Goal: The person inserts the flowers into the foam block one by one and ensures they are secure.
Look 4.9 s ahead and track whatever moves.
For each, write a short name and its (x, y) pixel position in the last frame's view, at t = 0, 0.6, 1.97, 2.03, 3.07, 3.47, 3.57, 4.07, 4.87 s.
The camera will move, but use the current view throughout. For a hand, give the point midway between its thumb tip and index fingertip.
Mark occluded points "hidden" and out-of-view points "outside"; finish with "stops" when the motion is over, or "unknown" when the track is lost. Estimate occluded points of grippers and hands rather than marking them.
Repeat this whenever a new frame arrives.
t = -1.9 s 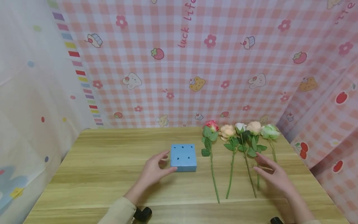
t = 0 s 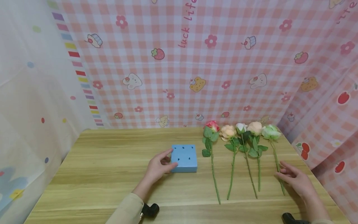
light green rose: (276, 157) (275, 157) (269, 145) (268, 143) (226, 133) (214, 130) (211, 128) (196, 121) (180, 113)
right hand: (273, 165) (273, 166) (261, 155) (260, 154) (223, 150) (210, 149) (207, 148) (194, 143) (180, 135)

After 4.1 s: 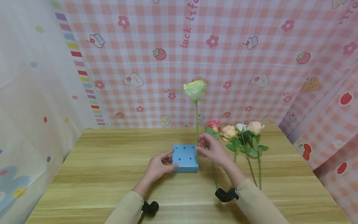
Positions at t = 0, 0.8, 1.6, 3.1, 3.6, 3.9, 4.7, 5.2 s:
light green rose: (197, 121) (181, 113) (175, 112) (174, 118) stops
right hand: (195, 143) (181, 135) (175, 132) (175, 139) (177, 142) (180, 145) (202, 154) (219, 157)

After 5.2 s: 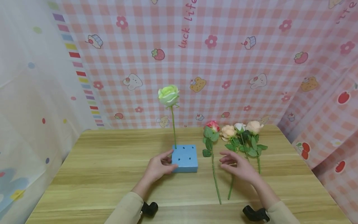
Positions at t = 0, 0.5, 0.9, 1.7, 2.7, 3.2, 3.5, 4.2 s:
right hand: (218, 157) (243, 155) (254, 157) (255, 161) stops

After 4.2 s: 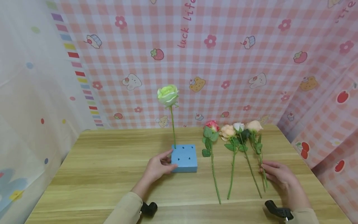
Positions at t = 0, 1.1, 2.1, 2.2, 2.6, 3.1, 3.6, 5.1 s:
pale peach rose: (260, 154) (242, 137) (214, 123) (212, 122) (207, 121) (199, 116) (191, 113) (188, 116)
right hand: (255, 162) (238, 149) (209, 140) (207, 139) (201, 137) (193, 133) (187, 130) (183, 134)

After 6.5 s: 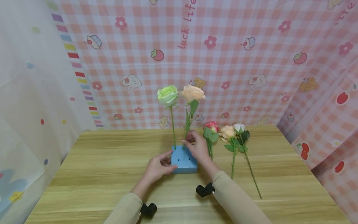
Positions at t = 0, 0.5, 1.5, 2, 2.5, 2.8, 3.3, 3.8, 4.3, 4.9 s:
right hand: (183, 138) (185, 141) (207, 150) (212, 153) (213, 158) (211, 159) (209, 161) stops

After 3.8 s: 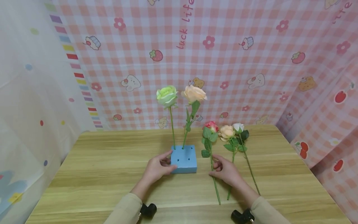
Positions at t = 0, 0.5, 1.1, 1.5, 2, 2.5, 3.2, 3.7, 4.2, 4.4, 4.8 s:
red-pink rose: (211, 161) (213, 161) (212, 160) (211, 156) (213, 143) (214, 127) (215, 115) (212, 108) (206, 107) (203, 107) (200, 108)
right hand: (209, 161) (210, 161) (210, 163) (210, 160) (211, 151) (209, 140) (207, 130) (202, 126) (197, 126) (195, 126) (193, 126)

